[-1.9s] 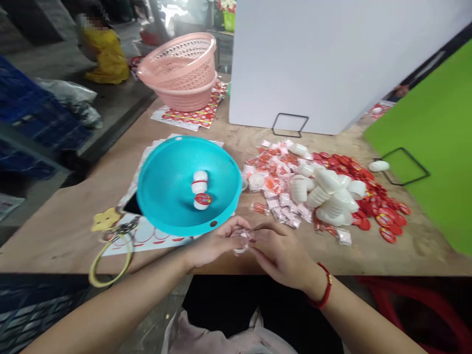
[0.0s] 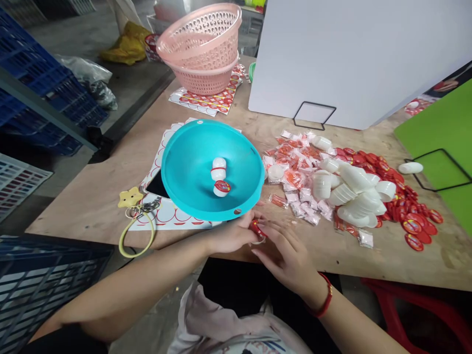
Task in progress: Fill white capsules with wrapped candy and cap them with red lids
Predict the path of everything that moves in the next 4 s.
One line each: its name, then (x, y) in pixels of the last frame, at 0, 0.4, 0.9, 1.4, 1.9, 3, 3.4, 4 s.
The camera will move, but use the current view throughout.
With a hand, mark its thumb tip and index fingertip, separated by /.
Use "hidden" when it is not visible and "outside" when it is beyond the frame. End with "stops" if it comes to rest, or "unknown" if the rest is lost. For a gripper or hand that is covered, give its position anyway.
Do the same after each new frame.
white capsule cup: (257, 234) (260, 232) (271, 230) (270, 225) (269, 228) (272, 233) (285, 224) (265, 166)
red printed lid: (257, 227) (261, 225) (272, 222) (272, 218) (271, 220) (273, 224) (283, 216) (261, 156)
left hand: (262, 239)/(266, 219) (260, 242)/(270, 211) (271, 226)/(275, 217) (273, 230)/(277, 210) (272, 232)/(276, 215) (268, 230)/(272, 221) (273, 231)/(282, 212) (277, 283)/(286, 286)
right hand: (258, 249)/(257, 227) (261, 240)/(259, 225) (268, 241)/(272, 219) (268, 235)/(272, 218) (263, 242)/(271, 218) (268, 242)/(272, 224) (290, 227)/(281, 214) (260, 180)/(258, 158)

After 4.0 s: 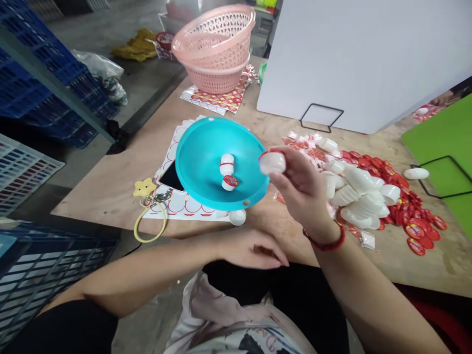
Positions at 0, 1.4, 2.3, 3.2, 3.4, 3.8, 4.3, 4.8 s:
white capsule cup: (273, 164) (238, 161) stops
red printed lid: (270, 155) (238, 159) stops
white capsule cup: (237, 216) (306, 226) (298, 228) (299, 225) (299, 225) (298, 224) (297, 225) (308, 227)
red wrapped candy: hidden (299, 217) (291, 223) (290, 222) (290, 223) (290, 222) hidden hidden
pink wrapped candy: hidden hidden hidden hidden hidden (316, 216) (286, 220) (290, 223)
left hand: (281, 272)/(289, 277) (286, 226)/(303, 212) (289, 229)/(296, 214) (290, 227)/(296, 212) (289, 227)/(295, 212) (289, 227)/(296, 212) (287, 227)/(297, 215) (291, 225)/(294, 224)
right hand: (272, 175)/(270, 156) (301, 221)/(301, 219) (295, 224)/(291, 223) (315, 198)/(314, 196) (315, 196)/(314, 198) (315, 202)/(311, 201) (289, 220)/(288, 224) (352, 222)/(347, 213)

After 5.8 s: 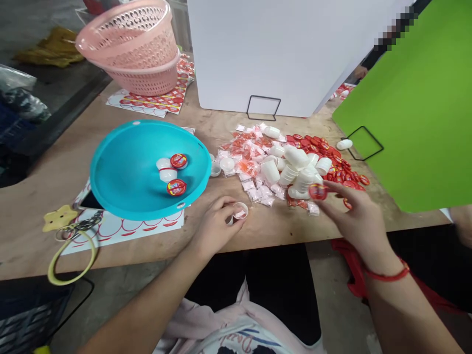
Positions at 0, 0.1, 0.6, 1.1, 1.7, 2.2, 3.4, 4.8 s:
white capsule cup: (240, 211) (240, 211) (233, 215) (231, 216) (239, 213) (247, 208) (154, 178) (154, 178)
red printed lid: (318, 192) (276, 206) (236, 211) (233, 212) (240, 207) (249, 200) hidden hidden
left hand: (242, 216)/(244, 213) (240, 215)/(244, 211) (237, 217)/(236, 199) (235, 218)/(240, 201) (238, 218)/(244, 202) (248, 211)/(246, 197) (227, 241)/(247, 222) (235, 213)/(235, 198)
right hand: (316, 198)/(320, 185) (282, 214)/(278, 199) (247, 218)/(234, 208) (246, 222)/(232, 210) (241, 220)/(235, 203) (242, 218)/(243, 201) (255, 172)/(247, 159) (254, 199)/(252, 199)

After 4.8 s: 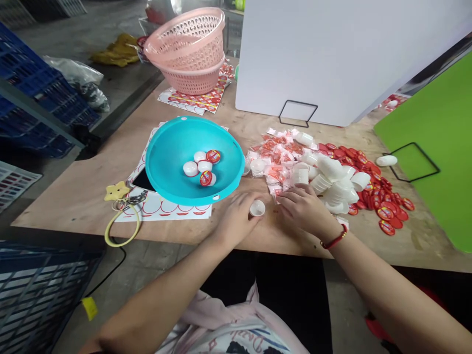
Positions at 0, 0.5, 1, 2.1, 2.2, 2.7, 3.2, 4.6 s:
red printed lid: hidden hidden hidden hidden hidden (355, 216) hidden (253, 211)
left hand: (260, 214)/(263, 199) (255, 213)/(261, 193) (258, 208)/(265, 198) (265, 218)/(270, 211) (266, 215)/(269, 210) (254, 217)/(266, 211) (254, 218)/(260, 213) (250, 207)/(252, 200)
right hand: (280, 204)/(278, 204) (270, 204)/(263, 203) (267, 203)/(261, 203) (270, 233)/(264, 207) (300, 231)/(297, 211) (352, 222)/(351, 218) unknown

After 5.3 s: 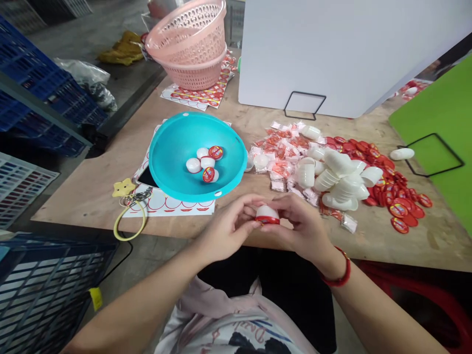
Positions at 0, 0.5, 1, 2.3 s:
white capsule cup: (267, 212) (298, 253) (317, 305) (292, 201)
red printed lid: (268, 220) (299, 268) (320, 341) (289, 211)
left hand: (260, 221)/(263, 202) (297, 274)/(296, 230) (316, 304)/(338, 269) (300, 213)/(315, 185)
right hand: (262, 223)/(266, 208) (321, 279)/(290, 246) (338, 345)/(334, 301) (311, 200)/(284, 187)

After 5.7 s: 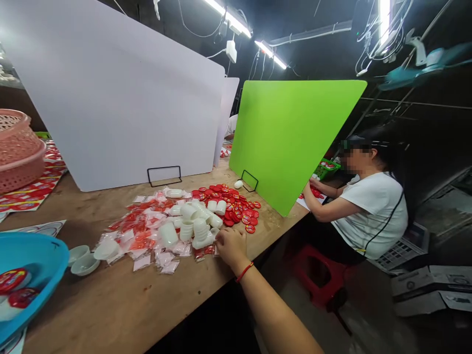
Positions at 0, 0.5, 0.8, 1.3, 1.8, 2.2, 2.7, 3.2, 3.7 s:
white capsule cup: hidden (193, 275) (160, 330) outside outside (164, 313) (203, 280) (133, 266) (115, 302)
stack of white capsule cups: hidden hidden hidden hidden hidden (190, 269) (212, 273) (144, 254) (117, 266)
pink wrapped candy: (220, 251) (220, 251) (220, 251) (216, 253) (211, 251) (208, 255) (210, 252) (215, 253) (211, 254)
right hand: (219, 240)/(216, 240) (195, 291)/(197, 279) (168, 352)/(162, 310) (217, 259)/(219, 249) (204, 255)/(210, 245) (204, 255)/(206, 250) (204, 252)/(207, 246) (209, 249)/(216, 232) (202, 256)/(210, 247)

